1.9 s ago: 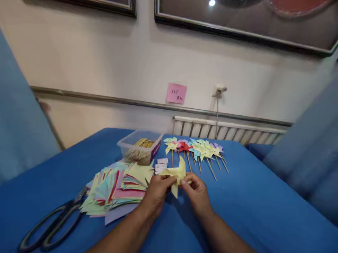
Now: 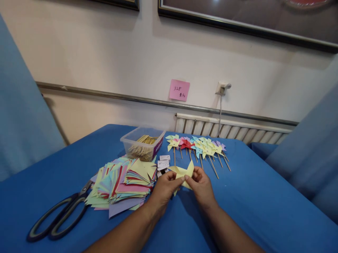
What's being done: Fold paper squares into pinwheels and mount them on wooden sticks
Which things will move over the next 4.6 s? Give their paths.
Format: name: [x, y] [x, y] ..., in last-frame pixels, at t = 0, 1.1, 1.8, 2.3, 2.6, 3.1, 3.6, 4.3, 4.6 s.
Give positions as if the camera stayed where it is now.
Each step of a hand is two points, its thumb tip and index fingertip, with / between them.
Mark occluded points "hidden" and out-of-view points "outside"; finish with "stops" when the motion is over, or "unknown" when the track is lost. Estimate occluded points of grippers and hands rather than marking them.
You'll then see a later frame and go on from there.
pale yellow paper pinwheel: [184, 176] [191, 202] [185, 203] [184, 202] [184, 202] [180, 193] [179, 185] [182, 174] [182, 174]
left hand: [186, 177]/[183, 180] [192, 201]/[189, 203] [183, 204]/[181, 205] [182, 204]/[180, 205] [182, 202]/[179, 204] [179, 193]/[175, 199] [178, 185]/[174, 191] [181, 175]/[178, 181] [181, 175]/[179, 181]
right hand: [185, 175]/[189, 170] [185, 173]/[186, 173] [166, 177]/[163, 175] [165, 176]/[163, 178] [165, 174]/[164, 176] [177, 162]/[179, 166] [189, 171]/[192, 178] [192, 171]/[195, 172] [188, 178]/[186, 178]

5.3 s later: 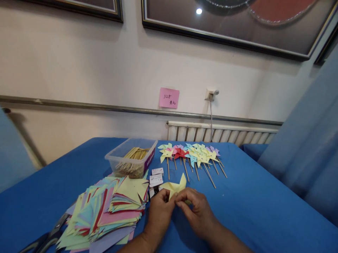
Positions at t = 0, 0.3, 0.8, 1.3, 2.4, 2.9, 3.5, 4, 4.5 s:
right hand: [181, 202]/[176, 205] [180, 199]/[177, 203] [180, 202]/[175, 203] [181, 202]/[172, 200] [180, 202]/[178, 204] [181, 199]/[178, 201] outside outside [185, 251]/outside

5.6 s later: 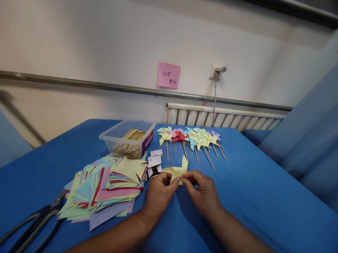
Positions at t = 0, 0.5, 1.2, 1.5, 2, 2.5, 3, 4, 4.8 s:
right hand: [185, 180]/[181, 181] [185, 180]/[182, 181] [185, 179]/[182, 181] [185, 180]/[184, 181] [183, 179]/[189, 164] [182, 181]/[182, 180] [183, 180]/[183, 179] [183, 178]/[180, 175] [188, 176]/[185, 176]

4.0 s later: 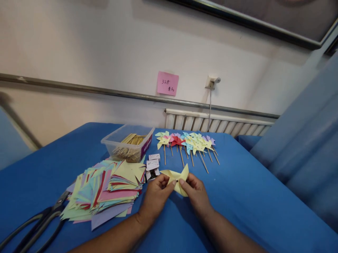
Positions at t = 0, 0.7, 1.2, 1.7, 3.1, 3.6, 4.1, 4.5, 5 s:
pale yellow paper pinwheel: [177, 180] [178, 173] [167, 176] [174, 178] hidden hidden [182, 192] [184, 189] [176, 179]
thin wooden stick: hidden hidden hidden hidden hidden hidden hidden [129, 137] [190, 149]
left hand: [178, 182]/[176, 183] [176, 183]/[177, 182] [171, 177]/[174, 179] [173, 178]/[176, 179] unknown
right hand: [180, 181]/[178, 178] [185, 179]/[182, 179] [177, 189]/[169, 179] [183, 179]/[184, 178] [133, 140]/[132, 139] [137, 144]/[139, 141] [138, 143]/[140, 140] [135, 140]/[137, 137] [186, 153]/[184, 155]

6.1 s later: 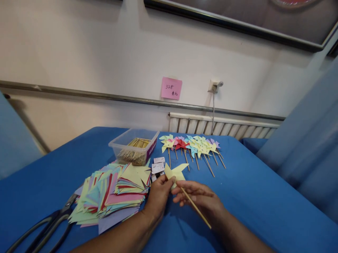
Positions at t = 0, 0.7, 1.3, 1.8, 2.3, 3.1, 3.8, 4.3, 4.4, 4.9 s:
thin wooden stick: [193, 204] [186, 206] [185, 205] [185, 206] [187, 206] [188, 206] [189, 205] stops
left hand: [177, 177]/[177, 179] [180, 178]/[178, 183] [182, 180]/[179, 187] stops
right hand: [190, 194]/[179, 185] [181, 184]/[180, 190] [181, 186]/[182, 191] [180, 187]/[183, 192] [180, 187]/[182, 193] [180, 187]/[183, 194] stops

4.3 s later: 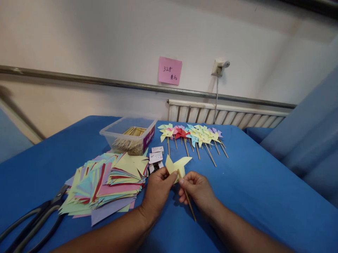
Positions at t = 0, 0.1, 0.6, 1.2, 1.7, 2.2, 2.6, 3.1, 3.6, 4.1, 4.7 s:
thin wooden stick: [187, 196] [187, 196] [187, 195] [188, 193] [189, 192] [189, 192] [189, 192] [190, 193] [190, 193] [185, 185] [190, 192]
right hand: [178, 177]/[184, 185] [178, 177]/[184, 184] [179, 177]/[184, 184] [183, 172]/[185, 184] [183, 171]/[185, 184] [183, 171]/[184, 184] [182, 171]/[184, 184] [182, 171]/[185, 185] [179, 175]/[184, 183] [179, 177]/[183, 184] [181, 174]/[185, 183]

